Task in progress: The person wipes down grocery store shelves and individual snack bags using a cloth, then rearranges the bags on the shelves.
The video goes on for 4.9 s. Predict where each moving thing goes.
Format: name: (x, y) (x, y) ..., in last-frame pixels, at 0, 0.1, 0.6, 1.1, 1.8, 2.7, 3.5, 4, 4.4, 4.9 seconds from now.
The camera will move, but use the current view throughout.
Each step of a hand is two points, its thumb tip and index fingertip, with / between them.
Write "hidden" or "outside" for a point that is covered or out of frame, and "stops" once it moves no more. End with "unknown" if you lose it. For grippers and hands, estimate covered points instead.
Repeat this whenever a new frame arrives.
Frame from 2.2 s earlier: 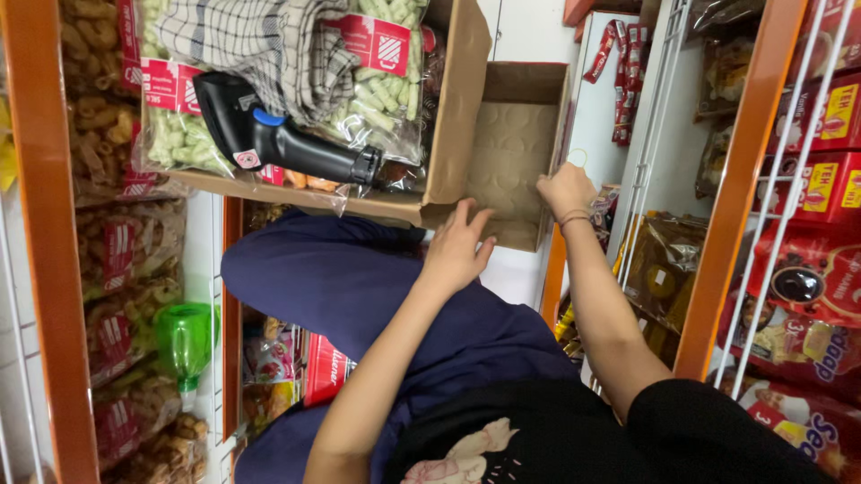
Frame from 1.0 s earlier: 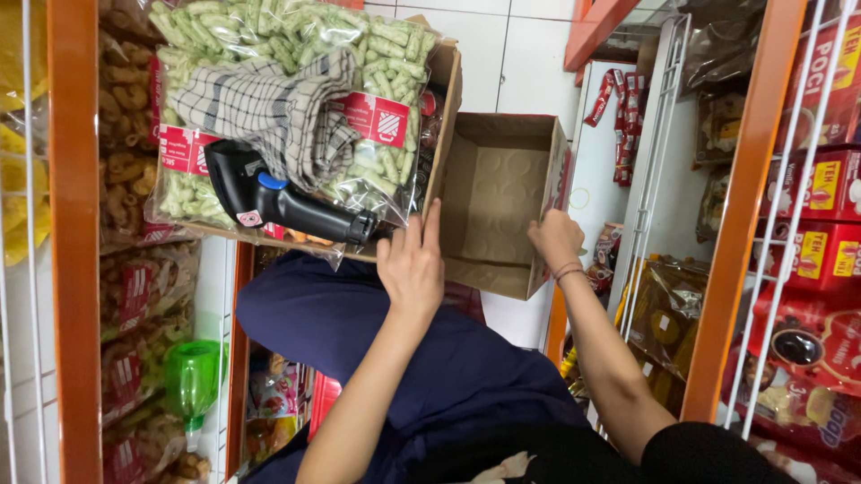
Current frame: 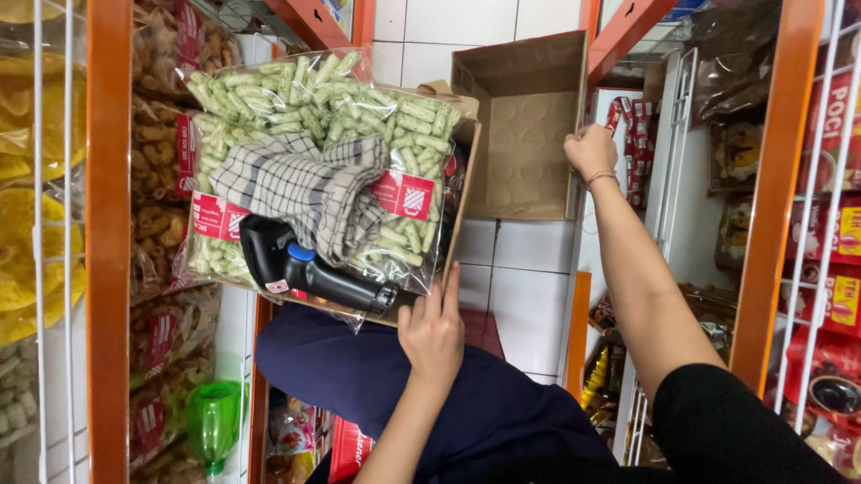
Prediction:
empty brown cardboard box: (522, 129) (521, 127) (512, 120) (508, 96) (553, 81) (556, 49) (569, 145) (569, 145) (569, 145) hidden
cardboard box filled with snack bags, scanner and checkered towel: (330, 188) (331, 187) (320, 193) (329, 193) (343, 189) (350, 204) (385, 215) (417, 203) (399, 231) (255, 388)
olive green cleaning cloth: hidden hidden (547, 229) (557, 204) (594, 185) (528, 157) (655, 244) (576, 229) (595, 211) (400, 332)
red Bintang carton: (350, 449) (350, 449) (350, 449) (350, 449) (350, 449) (350, 449) (350, 449) (350, 449) (350, 449) (334, 460)
left hand: (445, 298)/(449, 261) (444, 299)/(450, 260) (449, 294)/(452, 257) (448, 313)/(451, 271) (454, 311)/(460, 276) (456, 315)/(465, 280) (288, 282)/(223, 278) (327, 225)/(272, 209) (320, 225)/(259, 206) (341, 388)/(323, 366)
right hand: (572, 137)/(576, 140) (570, 138)/(577, 151) (552, 193)/(557, 197) (570, 172)/(560, 165) (614, 154)/(605, 151) (530, 120)/(520, 131) (643, 219)/(651, 224) (557, 210)/(581, 201) (577, 202)/(595, 194) (400, 322)/(394, 310)

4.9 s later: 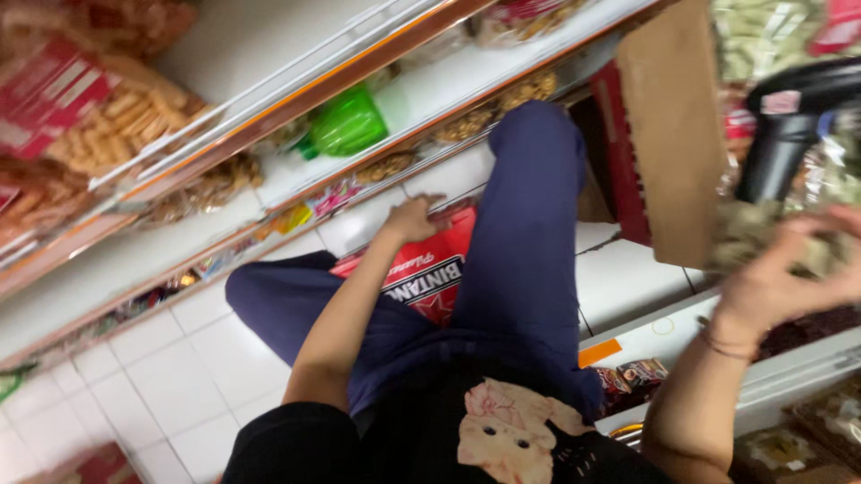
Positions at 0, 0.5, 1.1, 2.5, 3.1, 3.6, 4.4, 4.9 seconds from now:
olive green cleaning cloth: (767, 235) (485, 171) (488, 174) (401, 178) outside outside outside outside
red Bintang carton: (424, 269) (429, 263) (463, 249) (481, 229) stops
left hand: (453, 224)/(445, 193) (461, 239)/(453, 209) (505, 224)/(494, 193) (337, 204)/(323, 174) (41, 251)/outside outside outside (32, 65)/outside
right hand: (802, 228)/(818, 215) (474, 153)/(480, 140) (479, 150)/(481, 141) (384, 107)/(383, 119) (181, 43)/outside outside outside outside

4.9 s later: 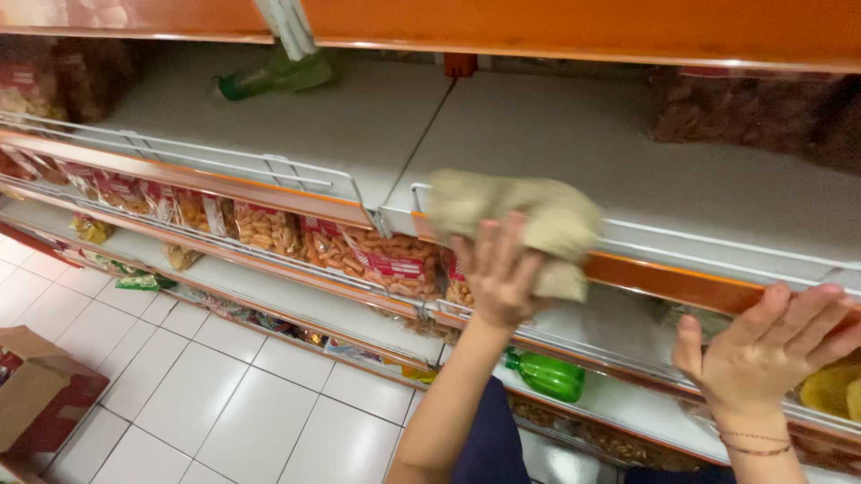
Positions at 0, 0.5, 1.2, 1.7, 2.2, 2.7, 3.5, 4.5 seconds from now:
olive green cleaning cloth: (518, 222) (672, 261) (414, 227) (600, 291) outside outside outside outside
left hand: (567, 289)/(555, 230) (698, 323)/(750, 305) (440, 234)/(421, 221) (637, 334)/(656, 296) outside outside outside outside
right hand: (694, 321)/(784, 290) (693, 333)/(757, 305) (685, 336)/(736, 312) (748, 393)/(804, 360) outside outside outside outside

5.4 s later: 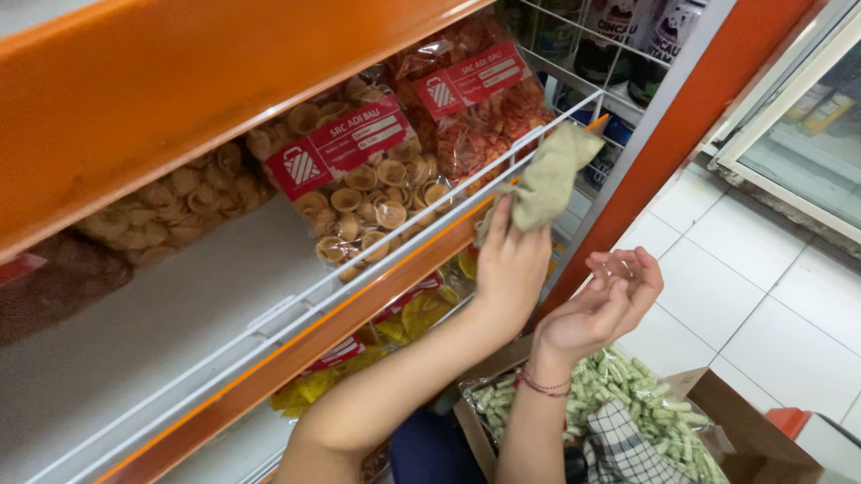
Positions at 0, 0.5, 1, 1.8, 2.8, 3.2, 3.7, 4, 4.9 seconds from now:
olive green cleaning cloth: (549, 177) (520, 210) (228, 378) outside outside outside outside outside outside
left hand: (539, 234)/(539, 198) (502, 271)/(507, 242) (274, 391)/(263, 352) outside outside outside outside outside outside
right hand: (624, 280)/(639, 250) (606, 286)/(618, 254) (408, 341)/(407, 303) outside outside outside outside outside outside

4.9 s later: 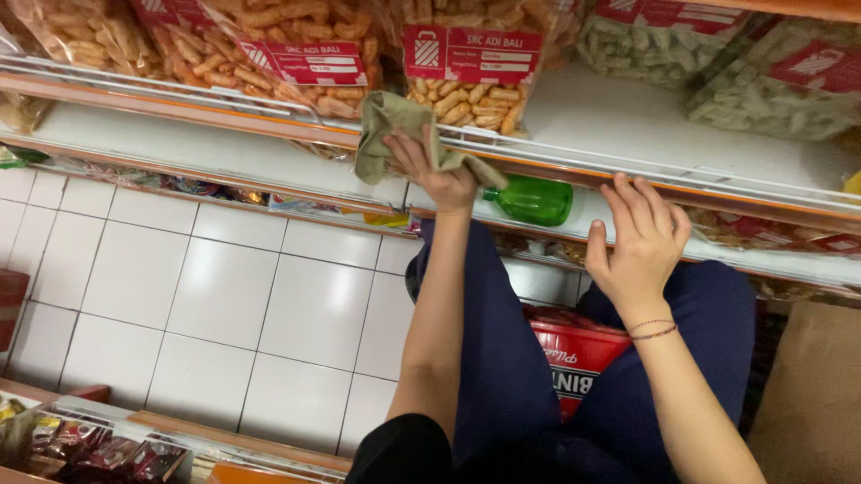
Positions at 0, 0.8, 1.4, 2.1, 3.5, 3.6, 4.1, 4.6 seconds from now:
olive green cleaning cloth: (404, 137) (387, 121) (552, 179) (396, 150) (621, 195) (661, 206) outside outside
left hand: (449, 149)/(420, 118) (444, 161)/(423, 132) (546, 206)/(573, 180) (402, 174)/(406, 142) (627, 213)/(649, 190) (662, 222)/(689, 199) outside outside
right hand: (596, 223)/(605, 190) (591, 233)/(598, 203) (593, 247)/(592, 226) (593, 246)/(589, 224) (736, 281)/(743, 260) (746, 281)/(753, 259) (827, 307)/(842, 289) outside

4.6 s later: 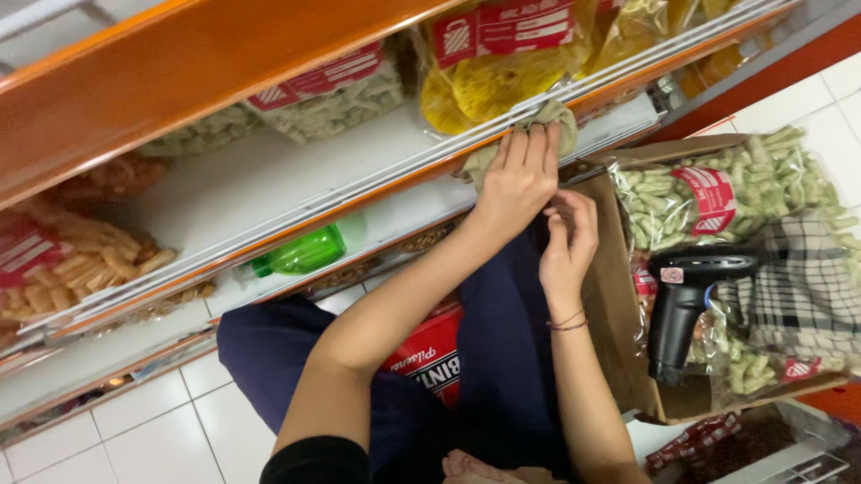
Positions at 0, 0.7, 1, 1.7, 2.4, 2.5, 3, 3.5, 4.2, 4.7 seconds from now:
olive green cleaning cloth: (527, 142) (708, 82) (768, 62) outside (536, 221) (523, 245) (489, 276) (450, 273) (373, 311) (360, 299)
left hand: (544, 164)/(548, 120) (717, 99)/(732, 54) (779, 71)/(777, 60) (780, 142)/outside (493, 182)/(512, 182) (465, 196)/(493, 190) (457, 263)/(461, 230) (414, 287)/(409, 255) (335, 324)/(314, 315) (359, 293)/(361, 260)
right hand: (555, 213)/(554, 194) (692, 225)/(712, 199) (697, 250)/(709, 224) (681, 255)/(698, 228) (594, 232)/(588, 246) (598, 224)/(589, 237) (554, 211)/(494, 219) (490, 255)/(485, 223) (434, 305)/(429, 284) (360, 322)/(345, 311)

